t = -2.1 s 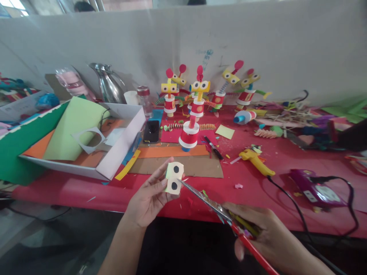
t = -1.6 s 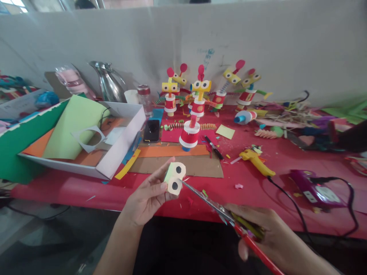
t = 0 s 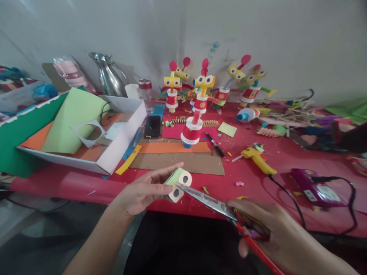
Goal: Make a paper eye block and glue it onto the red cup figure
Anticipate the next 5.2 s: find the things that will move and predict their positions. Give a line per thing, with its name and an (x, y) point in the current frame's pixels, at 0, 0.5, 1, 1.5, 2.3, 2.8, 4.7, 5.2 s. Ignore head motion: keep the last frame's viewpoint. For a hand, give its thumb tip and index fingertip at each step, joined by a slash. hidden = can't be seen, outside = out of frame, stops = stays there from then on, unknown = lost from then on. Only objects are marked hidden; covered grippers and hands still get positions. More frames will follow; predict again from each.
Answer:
pale green paper eye block: (178, 184) (177, 185) (178, 187) (181, 191) (175, 183) (156, 159) (179, 163) (180, 164)
scissors with red and yellow handles: (232, 214) (233, 216) (233, 217) (235, 216) (233, 198) (219, 180) hidden hidden
left hand: (174, 189)/(181, 165) (168, 200)/(181, 167) (168, 193)/(181, 173) (171, 192)/(185, 182) (165, 187)/(178, 167) (162, 169)/(149, 151) (177, 174)/(175, 165) (180, 176)/(177, 164)
right hand: (248, 234)/(225, 218) (255, 237)/(227, 225) (253, 243)/(229, 226) (252, 233)/(231, 223) (234, 212)/(224, 194) (221, 189)/(220, 178) unknown

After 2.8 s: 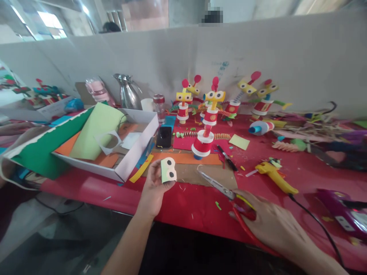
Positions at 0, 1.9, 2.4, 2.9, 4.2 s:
pale green paper eye block: (169, 170) (191, 175) (193, 176) (194, 178) (192, 179)
scissors with red and yellow handles: (232, 196) hidden hidden (228, 236) (229, 234)
left hand: (175, 181)/(162, 162) (190, 186)/(187, 177) (192, 189)/(189, 176) (193, 191)/(193, 181) (191, 190)/(193, 181)

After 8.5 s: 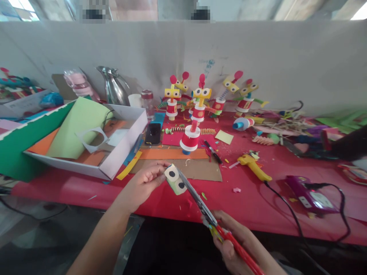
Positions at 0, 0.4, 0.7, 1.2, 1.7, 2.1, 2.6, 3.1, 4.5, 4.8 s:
pale green paper eye block: (175, 180) (177, 184) (177, 185) (169, 164) (166, 162) (169, 169) (172, 178) (174, 180) (163, 166) (164, 167)
scissors with red and yellow handles: hidden (213, 219) (214, 218) (219, 185) (215, 178) (221, 184) (226, 202) (226, 203) (226, 182) (225, 181)
left hand: (168, 174)/(172, 180) (169, 176)/(173, 184) (171, 176)/(175, 183) (164, 169)/(168, 164) (161, 167)/(163, 163) (162, 168)/(164, 167) (164, 174)/(165, 173) (166, 176)/(167, 176) (157, 170)/(158, 168) (158, 170)/(159, 167)

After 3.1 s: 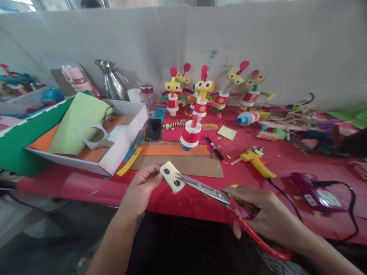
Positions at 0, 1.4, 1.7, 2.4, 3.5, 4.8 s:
pale green paper eye block: (173, 177) (162, 163) (163, 163) (153, 157) (173, 145) (200, 110)
scissors with red and yellow handles: (227, 199) (227, 179) (227, 177) (224, 174) stops
left hand: (165, 173)/(166, 173) (156, 166)/(157, 164) (157, 167)/(158, 164) (147, 161)/(146, 162) (170, 156)/(171, 152) (191, 116)/(194, 113)
right hand: (232, 215)/(216, 192) (232, 188)/(229, 176) unknown

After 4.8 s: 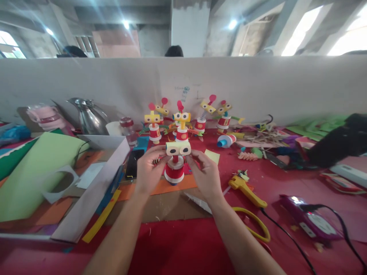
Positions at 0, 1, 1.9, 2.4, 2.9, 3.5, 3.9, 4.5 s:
pale green paper eye block: (178, 148) (177, 151) (152, 152) (145, 159) (158, 163) stops
yellow hot glue gun: (241, 185) (241, 185) (242, 184) (268, 171) (203, 199) stops
left hand: (170, 155)/(173, 152) (168, 157)/(169, 152) (149, 163)/(148, 161) (141, 168)/(144, 165) (154, 174)/(155, 171) (156, 175)/(159, 172) stops
right hand: (188, 156)/(184, 152) (189, 156)/(184, 153) (250, 197)/(243, 192) (253, 180)/(253, 186) (197, 217)/(190, 216) (194, 212)/(190, 212) stops

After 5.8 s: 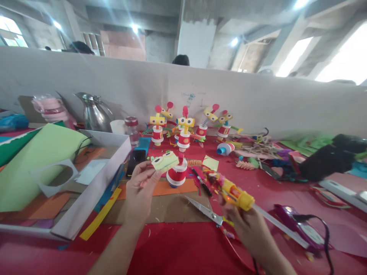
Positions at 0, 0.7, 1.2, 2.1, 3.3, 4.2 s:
pale green paper eye block: (165, 162) (185, 139) (192, 140) (182, 148) stops
left hand: (160, 173)/(161, 169) (174, 146)/(179, 145) (178, 154)/(172, 141) (182, 160)/(169, 150) stops
right hand: (224, 200)/(220, 201) (222, 157)/(217, 154) (201, 143)/(200, 141) (190, 151)/(188, 150) (193, 152)/(189, 155) (192, 152)/(189, 154)

